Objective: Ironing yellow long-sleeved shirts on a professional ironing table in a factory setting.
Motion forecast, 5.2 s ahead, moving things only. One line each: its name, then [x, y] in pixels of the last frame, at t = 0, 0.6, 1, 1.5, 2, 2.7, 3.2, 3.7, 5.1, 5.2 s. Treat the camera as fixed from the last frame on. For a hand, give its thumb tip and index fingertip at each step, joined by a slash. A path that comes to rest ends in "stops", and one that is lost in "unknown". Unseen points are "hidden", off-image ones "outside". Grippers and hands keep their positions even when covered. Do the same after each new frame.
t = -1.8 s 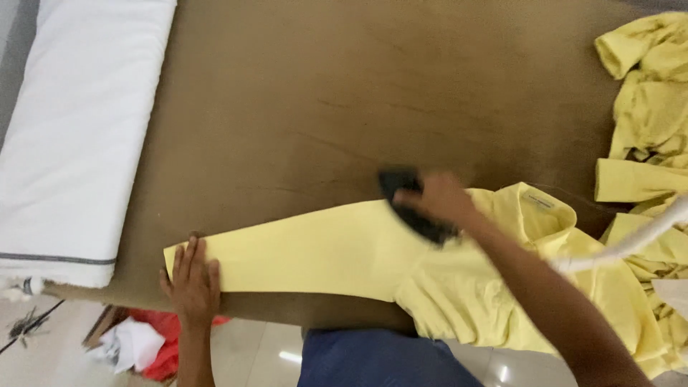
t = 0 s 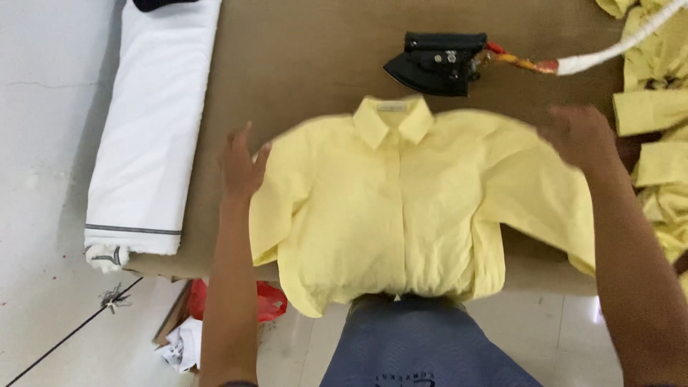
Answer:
black steam iron: [435, 65] [435, 65] [435, 65] [435, 65] [435, 65] [425, 62] [417, 122] [374, 111] [337, 211] [324, 214]
yellow long-sleeved shirt: [396, 204] [395, 206] [389, 206] [400, 214] [403, 207] [399, 186] [400, 202] [395, 195] [400, 197] [395, 198]
left hand: [259, 147]/[247, 133] [210, 200]/[173, 191] [269, 268]/[265, 272] [275, 274]/[261, 276] [388, 152]/[379, 127] [375, 131]/[363, 115] [388, 141]/[368, 118] [359, 147]/[350, 132] [269, 200]/[252, 208] [275, 199]/[272, 209]
right hand: [541, 135]/[552, 117] [660, 185]/outside [494, 266]/[497, 270] [544, 280]/[562, 274] [413, 147]/[416, 133] [399, 57]/[419, 48] [388, 97]/[420, 112] [347, 103]/[380, 109] [321, 200]/[345, 191] [307, 206]/[328, 194]

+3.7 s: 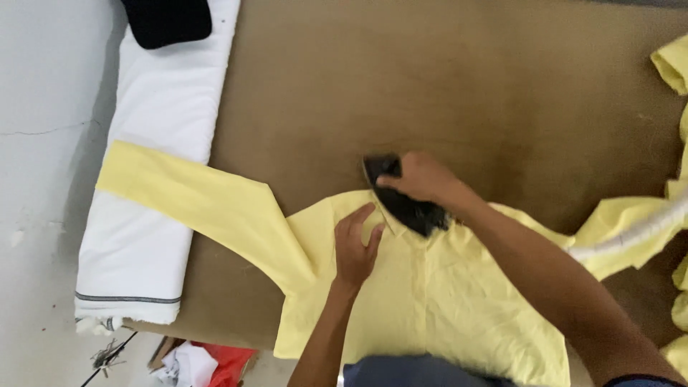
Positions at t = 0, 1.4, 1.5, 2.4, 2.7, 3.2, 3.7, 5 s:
black steam iron: [406, 198] [359, 316] [343, 320] [434, 369] outside outside outside outside
yellow long-sleeved shirt: [419, 285] [421, 271] [415, 273] [409, 280] [418, 299] [442, 299] [427, 279] [437, 174]
left hand: [383, 226]/[374, 206] [278, 270]/[259, 269] [284, 263]/[280, 270] [294, 311]/[293, 302] [525, 314]/[519, 291] [534, 263]/[526, 246] [337, 203]/[323, 199] [541, 320]/[552, 274]
right hand: [375, 181]/[409, 183] [338, 285]/[363, 266] [322, 290]/[344, 268] [420, 319]/[446, 312] [460, 368]/[477, 361] [604, 344]/[614, 336] [513, 208]/[515, 211] outside

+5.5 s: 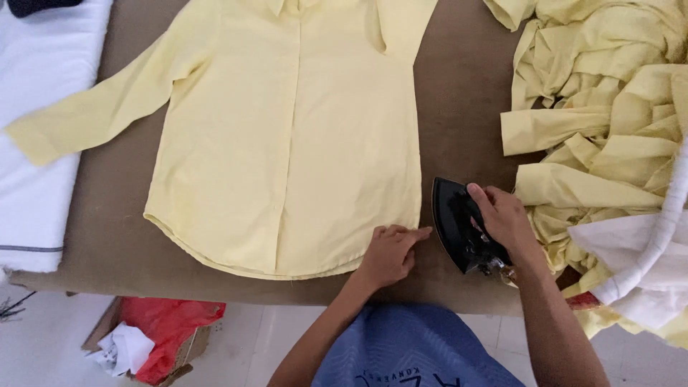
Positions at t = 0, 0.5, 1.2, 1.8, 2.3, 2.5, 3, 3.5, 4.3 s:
black steam iron: [467, 228] [475, 228] [398, 132] [383, 202] [363, 253] [362, 254] [322, 285] [268, 300] [441, 175]
yellow long-sleeved shirt: [292, 129] [293, 132] [288, 132] [285, 149] [286, 160] [286, 166] [285, 158] [275, 162] [285, 141]
left hand: [410, 250]/[425, 228] [420, 225]/[418, 222] [423, 234]/[426, 231] [345, 270]/[355, 267] [318, 253]/[314, 259] [313, 257]/[314, 266] [274, 260]/[279, 268] [238, 270]/[238, 273] [362, 257]/[362, 256]
right hand: [471, 183]/[472, 208] [455, 190]/[469, 206] [388, 107]/[412, 106] [379, 185]/[402, 184] [373, 231]/[385, 216] [373, 235]/[386, 225] [336, 280]/[344, 250] [284, 281]/[298, 256] [451, 115]/[466, 94]

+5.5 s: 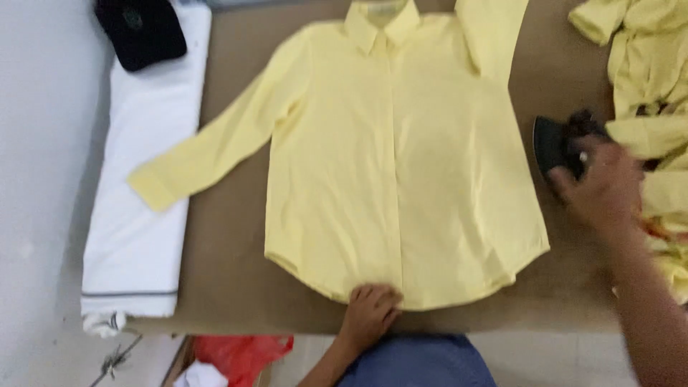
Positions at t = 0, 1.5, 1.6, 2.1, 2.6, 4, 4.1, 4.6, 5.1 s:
black steam iron: [570, 154] [406, 281] [405, 290] [395, 288] [377, 286] [342, 208] [338, 159] [297, 243] [355, 272]
yellow long-sleeved shirt: [394, 161] [376, 179] [371, 183] [384, 175] [369, 173] [332, 119] [340, 122] [344, 129] [360, 142]
left hand: [398, 308]/[399, 296] [315, 261]/[310, 262] [302, 260]/[300, 267] [271, 237]/[265, 240] [257, 230]/[256, 231] [255, 177]/[249, 167] [263, 213]/[261, 206] [235, 237]/[242, 241] [257, 195]/[257, 200]
right hand: [547, 173]/[566, 156] [361, 286]/[385, 271] [360, 299]/[383, 272] [343, 304]/[362, 282] [314, 297]/[339, 272] [283, 180]/[301, 182] [276, 131]/[293, 139] [230, 225]/[257, 222] [324, 228]/[339, 234]

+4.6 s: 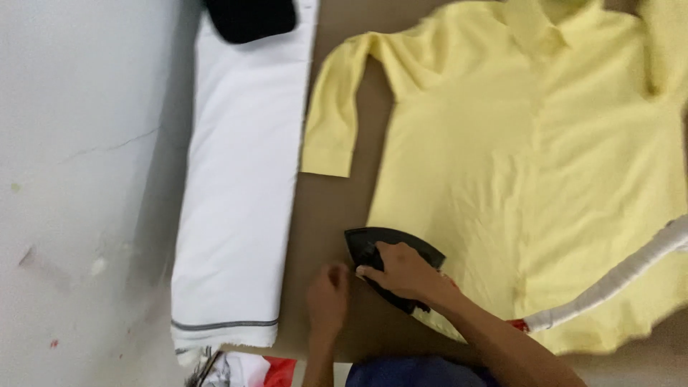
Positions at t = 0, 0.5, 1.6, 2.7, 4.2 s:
black steam iron: [391, 267] [473, 303] [493, 279] [661, 233] outside
yellow long-sleeved shirt: [527, 172] [539, 188] [562, 208] [503, 181] [447, 289]
left hand: [346, 271]/[347, 271] [377, 225]/[365, 224] [439, 273]/[420, 253] [654, 379]/[656, 340] unknown
right hand: [359, 267]/[382, 260] [474, 282]/[477, 281] [488, 278]/[485, 259] [646, 217]/[660, 225] outside

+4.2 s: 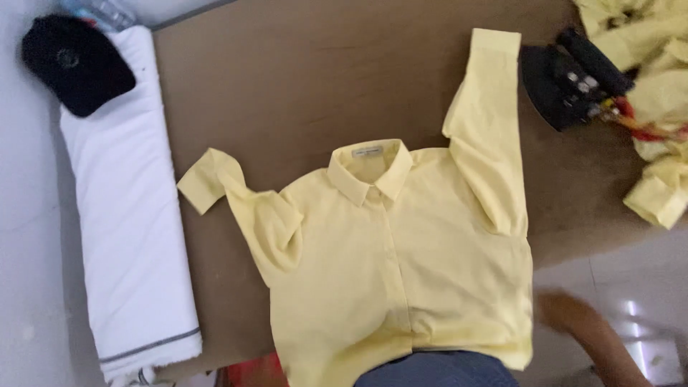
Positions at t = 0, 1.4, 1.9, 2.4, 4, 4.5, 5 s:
black steam iron: [572, 81] [572, 81] hidden hidden [614, 114] [492, 99] [437, 132]
yellow long-sleeved shirt: [392, 258] [517, 382] outside outside hidden hidden hidden
right hand: [539, 310]/[540, 306] outside outside unknown

